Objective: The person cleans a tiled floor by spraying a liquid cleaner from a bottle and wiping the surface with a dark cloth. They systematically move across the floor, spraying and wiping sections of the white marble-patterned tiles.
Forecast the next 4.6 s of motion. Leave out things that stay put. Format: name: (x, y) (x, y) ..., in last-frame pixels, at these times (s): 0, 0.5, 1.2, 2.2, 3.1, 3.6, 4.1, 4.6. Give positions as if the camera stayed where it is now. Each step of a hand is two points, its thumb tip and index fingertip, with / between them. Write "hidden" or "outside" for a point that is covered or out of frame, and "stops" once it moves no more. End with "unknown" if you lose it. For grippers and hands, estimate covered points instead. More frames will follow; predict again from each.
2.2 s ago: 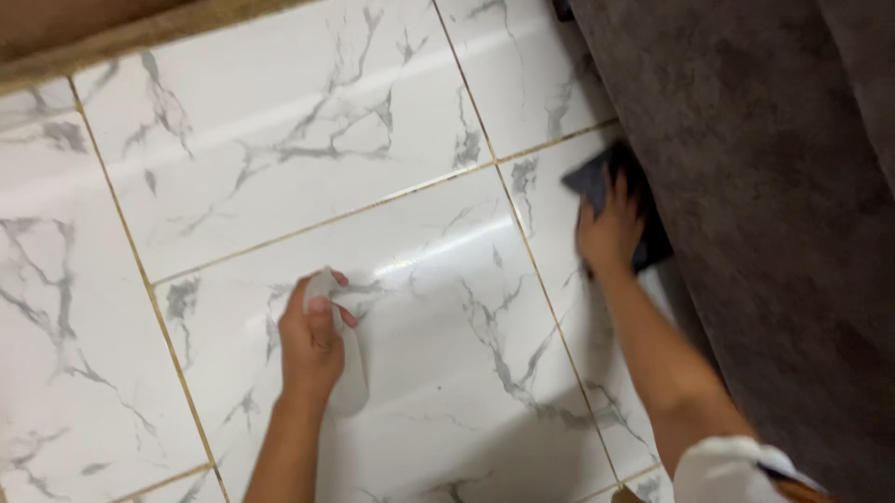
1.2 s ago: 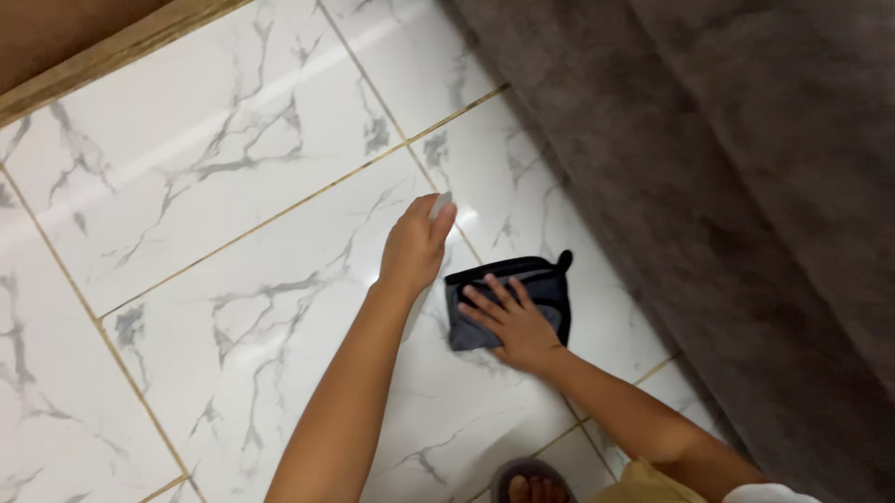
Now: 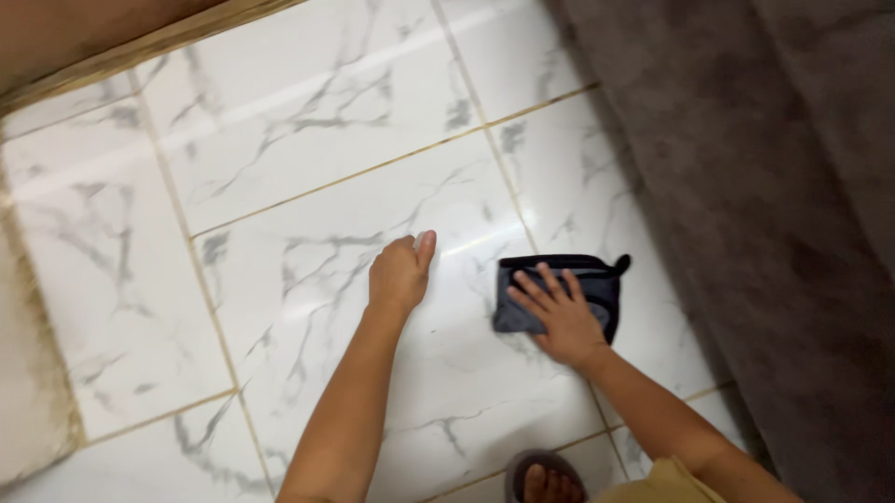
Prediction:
translucent spray bottle: (415, 272) (362, 300) (333, 318) (201, 232) (266, 188) (291, 206) (303, 206) (313, 204)
dark cleaning cloth: (559, 298) (531, 261) (487, 188) (405, 246) (444, 149) (493, 129) (550, 128) (598, 145)
left hand: (433, 234)/(416, 264) (362, 242)/(360, 265) (319, 231)/(338, 276) (163, 215)/(205, 192) (228, 183)/(258, 150) (253, 224)/(276, 182) (271, 233)/(279, 186) (284, 235)/(283, 186)
right hand: (531, 334)/(510, 288) (503, 290)/(481, 251) (451, 212)/(439, 174) (398, 283)/(358, 263) (426, 188)/(400, 150) (467, 169)/(447, 127) (523, 151)/(517, 107) (583, 163)/(604, 127)

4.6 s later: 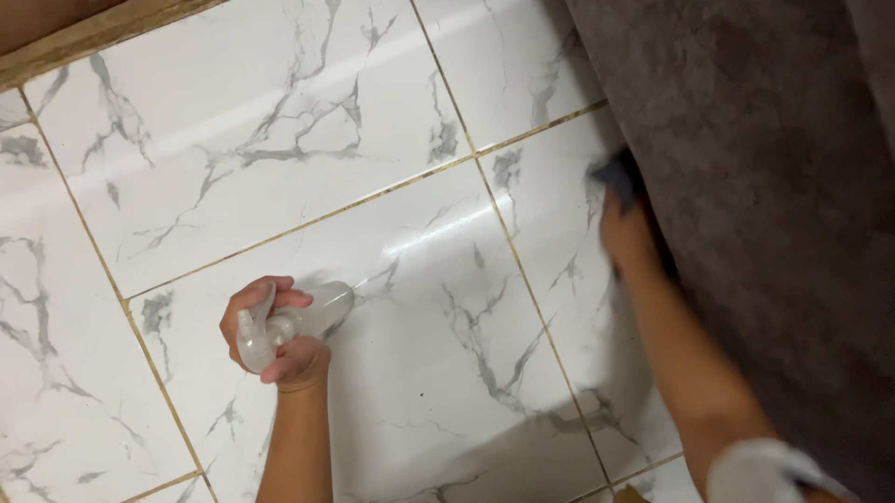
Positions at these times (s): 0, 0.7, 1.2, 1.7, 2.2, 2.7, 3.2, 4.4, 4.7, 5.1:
translucent spray bottle: (296, 319) (279, 328) (139, 395) outside outside outside outside outside outside outside
dark cleaning cloth: (622, 189) (561, 133) (369, 308) (280, 350) (309, 282) (273, 307) (164, 395) outside outside outside
left hand: (265, 382)/(256, 290) (258, 384)/(249, 289) (64, 442)/(105, 333) outside outside outside outside outside outside outside
right hand: (604, 208)/(629, 167) (512, 138)/(523, 91) (358, 361)/(308, 332) (266, 387)/(219, 355) (274, 298)/(261, 255) (240, 329)/(216, 286) (141, 429)/(102, 389) outside outside outside

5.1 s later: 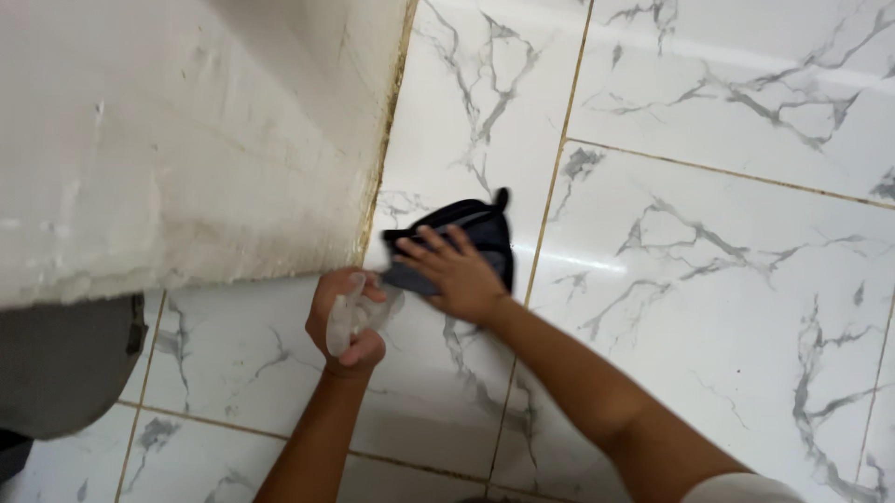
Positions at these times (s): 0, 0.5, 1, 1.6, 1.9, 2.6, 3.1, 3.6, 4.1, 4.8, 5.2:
translucent spray bottle: (359, 310) (367, 314) (362, 328) (399, 350) (380, 366) (404, 349) (419, 323) (395, 343) (390, 339) (452, 306) (517, 284)
dark cleaning cloth: (452, 253) (457, 245) (455, 251) (504, 202) (544, 192) (627, 224) (512, 260) (495, 261) (486, 280) (553, 300) (623, 223)
left hand: (349, 353)/(352, 274) (355, 352)/(352, 274) (369, 321)/(351, 276) (415, 261)/(415, 288) (403, 268)/(408, 308) (419, 268)/(422, 284) (426, 263)/(433, 266) (395, 272)/(407, 282) (391, 266)/(404, 272) (455, 241)/(468, 240) (531, 233)/(530, 233)
right hand: (426, 299)/(400, 254) (415, 282)/(402, 235) (416, 286)/(400, 242) (461, 197)/(466, 159) (500, 171)/(507, 139) (568, 236)/(570, 192) (472, 292)/(461, 249) (457, 288)/(443, 248) (456, 316)/(434, 275) (519, 328)/(501, 280) (572, 243)/(582, 194)

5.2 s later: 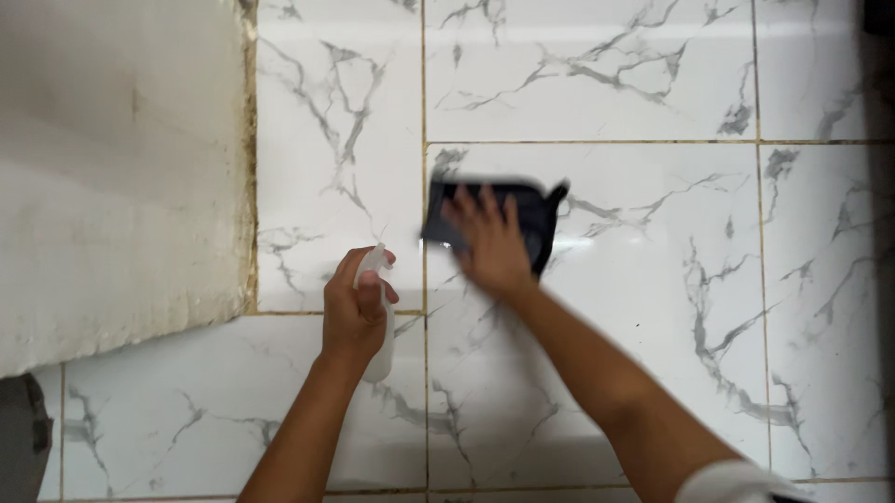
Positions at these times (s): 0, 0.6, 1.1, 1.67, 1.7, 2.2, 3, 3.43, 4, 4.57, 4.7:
translucent spray bottle: (378, 314) (454, 303) (552, 298) (558, 346) (551, 350) (508, 365) (554, 347) (605, 330) (715, 303) (754, 305) (770, 295)
dark cleaning cloth: (491, 225) (573, 211) (636, 182) (780, 221) (772, 211) (580, 242) (660, 305) (616, 286) (760, 225) (829, 217) (746, 265)
left hand: (367, 267)/(388, 261) (460, 308)/(458, 269) (578, 301)/(547, 276) (546, 347)/(524, 298) (538, 351)/(516, 301) (497, 374)/(478, 324) (552, 352)/(525, 295) (610, 337)/(571, 284) (737, 298)/(682, 251) (785, 293)/(722, 256) (803, 290)/(736, 248)
right hand: (453, 254)/(447, 208) (533, 247)/(524, 199) (599, 216)/(592, 172) (734, 201)/(765, 173) (732, 187)/(764, 160) (549, 276)/(538, 227) (643, 339)/(613, 300) (596, 316)/(581, 273) (706, 235)/(721, 188) (764, 226)/(785, 181) (709, 278)/(707, 237)

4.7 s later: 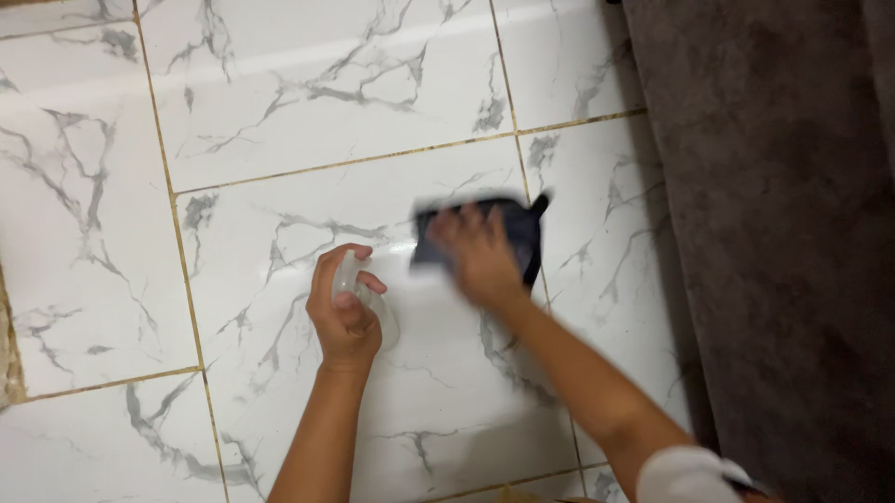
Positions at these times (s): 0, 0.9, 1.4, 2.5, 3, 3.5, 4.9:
translucent spray bottle: (365, 299) (405, 302) (449, 284) (452, 298) (353, 319) (286, 329) (243, 320)
dark cleaning cloth: (480, 242) (567, 271) (595, 281) (582, 209) (568, 202) (487, 280) (474, 260)
left hand: (341, 299)/(363, 252) (390, 283)/(404, 249) (442, 259)/(452, 231) (461, 238)/(467, 238) (320, 263)/(348, 252) (252, 271)/(284, 259) (191, 288)/(233, 259)
right hand: (456, 261)/(432, 225) (541, 303)/(523, 254) (561, 307)/(555, 254) (534, 212)/(544, 166) (518, 205)/(529, 162) (476, 315)/(444, 282) (464, 294)/(430, 260)

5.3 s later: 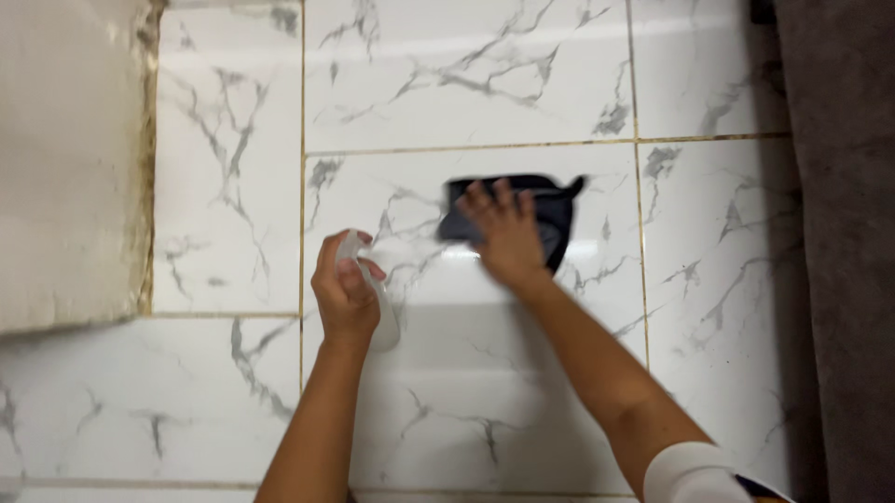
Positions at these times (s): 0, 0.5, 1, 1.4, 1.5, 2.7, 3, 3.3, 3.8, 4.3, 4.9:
translucent spray bottle: (369, 291) (322, 322) (280, 366) (282, 389) (283, 392) (207, 471) (182, 479) (194, 444) (201, 407) (210, 385) (322, 343)
dark cleaning cloth: (510, 221) (582, 195) (543, 248) (448, 341) (470, 346) (400, 303) (409, 253) (348, 390) (380, 321) (475, 273) (566, 312)
left hand: (344, 256)/(366, 237) (291, 274)/(320, 266) (261, 302)/(293, 303) (278, 307)/(301, 321) (282, 308)/(302, 323) (204, 389)/(227, 418) (168, 403)/(197, 411) (168, 382)/(207, 375) (158, 373)/(210, 339) (160, 369)/(223, 324) (293, 347)/(349, 294)
right hand: (470, 247)/(460, 197) (534, 200)/(542, 156) (526, 277)/(497, 239) (436, 377)/(404, 336) (466, 393)/(426, 352) (368, 335)/(349, 292) (367, 267)/(363, 226) (333, 429)/(300, 396) (348, 346)/(331, 307) (437, 285)/(436, 247) (525, 319)/(526, 273)

